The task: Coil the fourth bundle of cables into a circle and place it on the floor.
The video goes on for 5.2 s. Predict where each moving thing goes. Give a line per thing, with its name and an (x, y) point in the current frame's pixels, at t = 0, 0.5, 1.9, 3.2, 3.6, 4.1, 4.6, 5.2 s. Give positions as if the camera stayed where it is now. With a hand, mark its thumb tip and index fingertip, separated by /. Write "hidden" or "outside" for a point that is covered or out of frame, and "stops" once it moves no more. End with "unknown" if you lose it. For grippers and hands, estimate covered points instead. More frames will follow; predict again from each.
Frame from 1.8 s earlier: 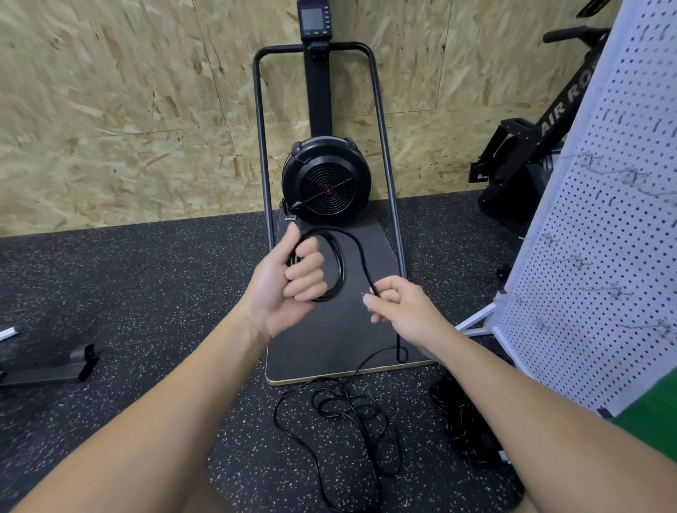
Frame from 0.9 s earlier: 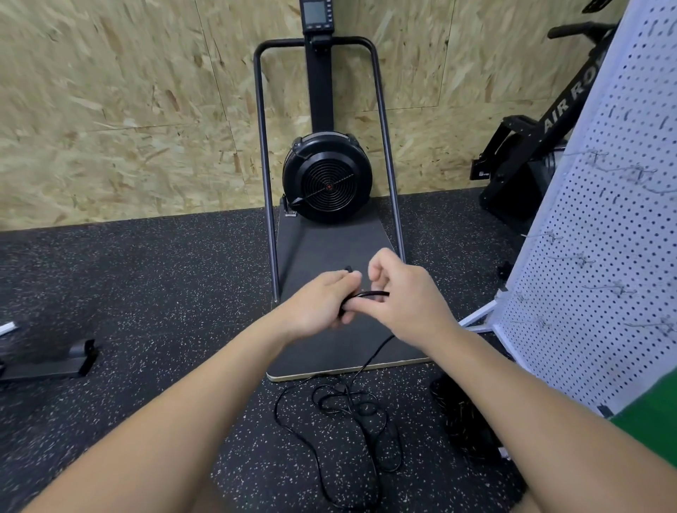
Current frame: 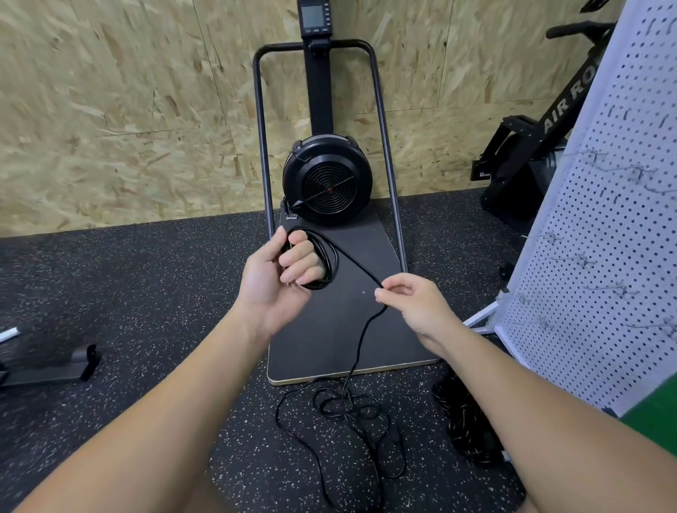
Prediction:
black power cable: (329, 259) (311, 271) (326, 259) (306, 249) (315, 275) (334, 264) (331, 265) (315, 257)
left hand: (294, 231)/(298, 243) (296, 230)/(303, 244) (291, 220)/(303, 245) (309, 253)/(301, 247) (318, 250)/(330, 258) (357, 269)/(358, 259) (356, 266)/(343, 290) (349, 281)/(340, 253)
right hand: (376, 294)/(380, 291) (371, 294)/(367, 310) (374, 314)/(385, 310) (374, 298)/(380, 291) (383, 279)/(382, 297) (341, 322)/(350, 327) (336, 313)/(354, 298) (362, 294)/(375, 288)

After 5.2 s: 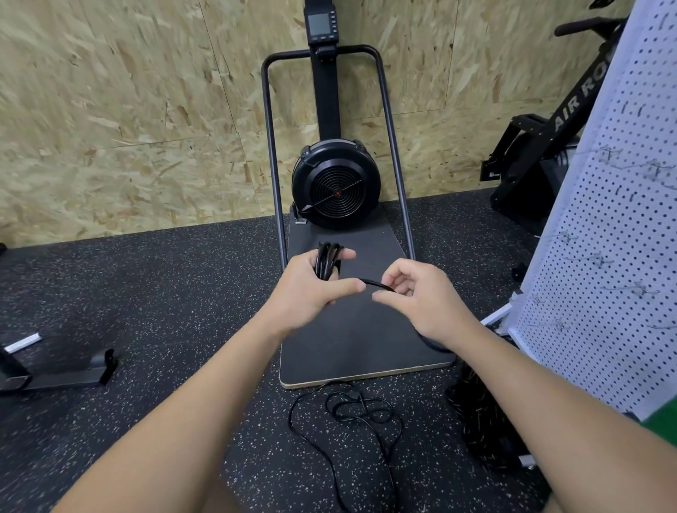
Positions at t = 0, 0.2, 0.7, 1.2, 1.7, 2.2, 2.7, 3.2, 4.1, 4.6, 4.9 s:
black power cable: (327, 261) (308, 252) (361, 282) (361, 288) (364, 309) (356, 324) (355, 312) (375, 317) (359, 297) (332, 292) (326, 284)
left hand: (361, 284)/(352, 257) (344, 263)/(330, 245) (359, 267)/(345, 297) (364, 269)/(355, 303) (366, 262)/(370, 294) (357, 258)/(337, 292) (351, 260)/(326, 286) (366, 264)/(348, 290) (346, 249)/(335, 283) (308, 245)/(298, 281) (304, 238)/(293, 277)
right hand: (374, 297)/(387, 291) (382, 297)/(396, 294) (400, 267)/(391, 282) (378, 261)/(371, 290) (374, 272)/(382, 292) (351, 300)/(351, 293) (403, 265)/(397, 272) (399, 263)/(392, 271) (366, 311)/(358, 286) (364, 306)/(353, 287) (367, 293)/(356, 290)

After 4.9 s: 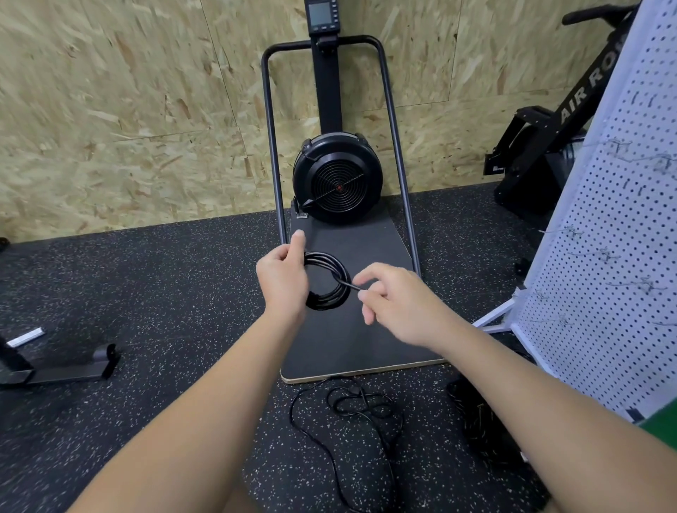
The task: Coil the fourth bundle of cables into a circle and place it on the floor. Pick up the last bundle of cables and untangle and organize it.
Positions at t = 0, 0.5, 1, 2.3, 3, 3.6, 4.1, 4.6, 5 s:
black power cable: (326, 280) (352, 279) (353, 278) (368, 281) (381, 280) (379, 288) (381, 291) (389, 292) (458, 288)
left hand: (303, 233)/(293, 273) (327, 233)/(316, 257) (322, 228)/(317, 260) (359, 259)/(359, 258) (371, 259)/(371, 277) (360, 298)/(364, 272) (368, 298)/(373, 262) (374, 284)/(375, 291) (434, 287)/(440, 280)
right hand: (367, 289)/(357, 286) (387, 281)/(372, 279) (357, 290)/(349, 272) (363, 281)/(364, 267) (394, 294)/(388, 258) (396, 301)/(389, 286) (394, 285)/(385, 281) (407, 292)/(398, 270) (470, 279)/(465, 269)

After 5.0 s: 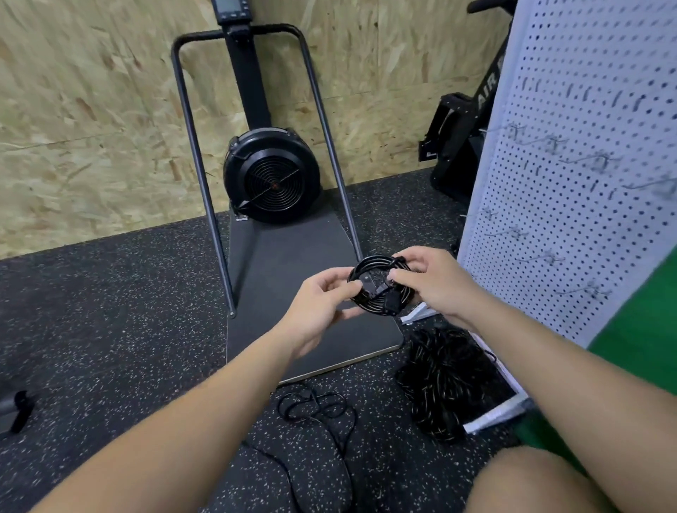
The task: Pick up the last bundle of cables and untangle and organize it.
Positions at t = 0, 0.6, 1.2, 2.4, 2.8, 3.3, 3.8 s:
black power cable: (381, 285) (444, 344) (455, 352) hidden hidden hidden hidden
black power cable: (314, 416) (314, 416) (314, 416) (307, 421) (309, 401) (290, 377) (315, 369)
left hand: (358, 286)/(364, 278) (430, 343)/(427, 340) (444, 338)/(437, 350) (298, 441)/(311, 419) (294, 374)/(290, 377) (282, 325)/(278, 329) (237, 310)/(247, 320)
right hand: (391, 274)/(385, 264) (458, 335)/(461, 328) (469, 345)/(472, 340) (318, 433)/(323, 435) (314, 360)/(309, 374) (313, 295)/(304, 311) (325, 292)/(317, 302)

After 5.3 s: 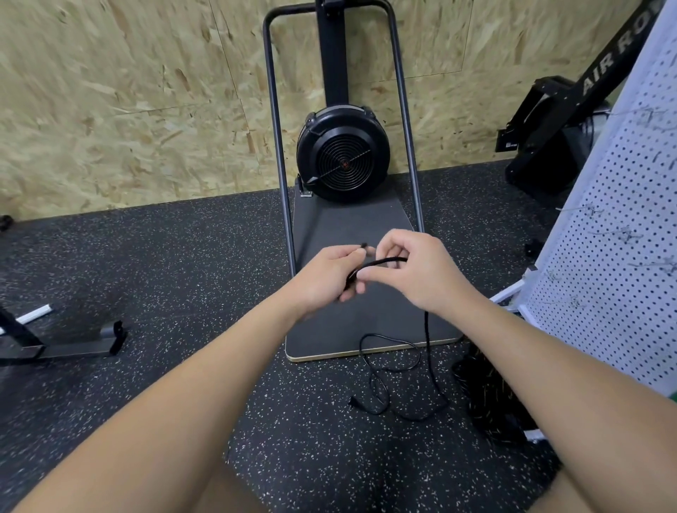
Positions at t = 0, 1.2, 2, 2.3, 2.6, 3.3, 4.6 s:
black power cable: (386, 317) (322, 251) (353, 289) (358, 272) (345, 251) (324, 270) (301, 226)
left hand: (361, 252)/(377, 266) (301, 209)/(314, 224) (369, 256)/(373, 287) (356, 255)/(326, 271) (323, 215)/(321, 239) (330, 236)/(332, 240) (278, 204)/(286, 213)
right hand: (360, 275)/(386, 267) (380, 278)/(383, 286) (380, 278)/(396, 266) (404, 264)/(413, 255) (397, 272)/(403, 272) (367, 278)/(368, 289) (381, 285)/(386, 285)

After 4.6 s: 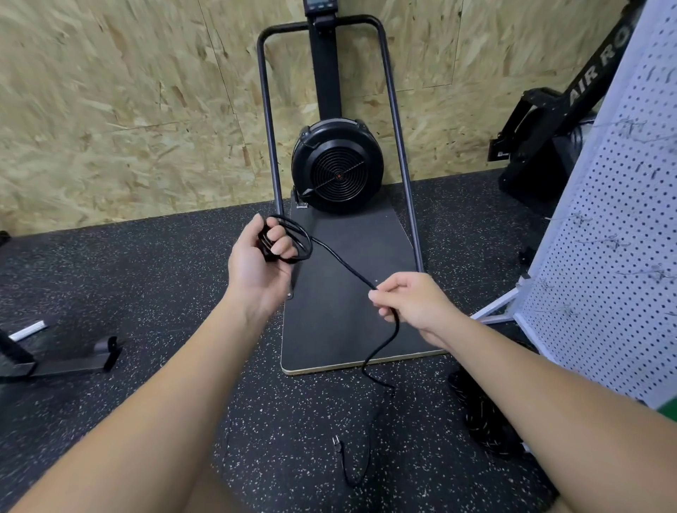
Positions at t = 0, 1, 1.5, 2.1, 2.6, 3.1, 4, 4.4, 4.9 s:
black power cable: (291, 240) (356, 272) (315, 247) (344, 269) (341, 294) (336, 252) (342, 280) (372, 291) (380, 294)
left hand: (267, 220)/(275, 228) (336, 235)/(338, 259) (295, 225)/(301, 233) (354, 269)/(337, 283) (349, 265)/(357, 289) (314, 226)/(322, 238) (343, 259)/(354, 274) (358, 258)/(353, 279) (379, 291)/(380, 292)
right hand: (372, 298)/(377, 298) (383, 270)/(387, 276) (389, 283)/(388, 286) (348, 314)/(357, 313) (375, 282)/(379, 273) (387, 274)/(401, 263) (361, 264)/(359, 270) (369, 263)/(355, 258) (380, 256)/(389, 284)

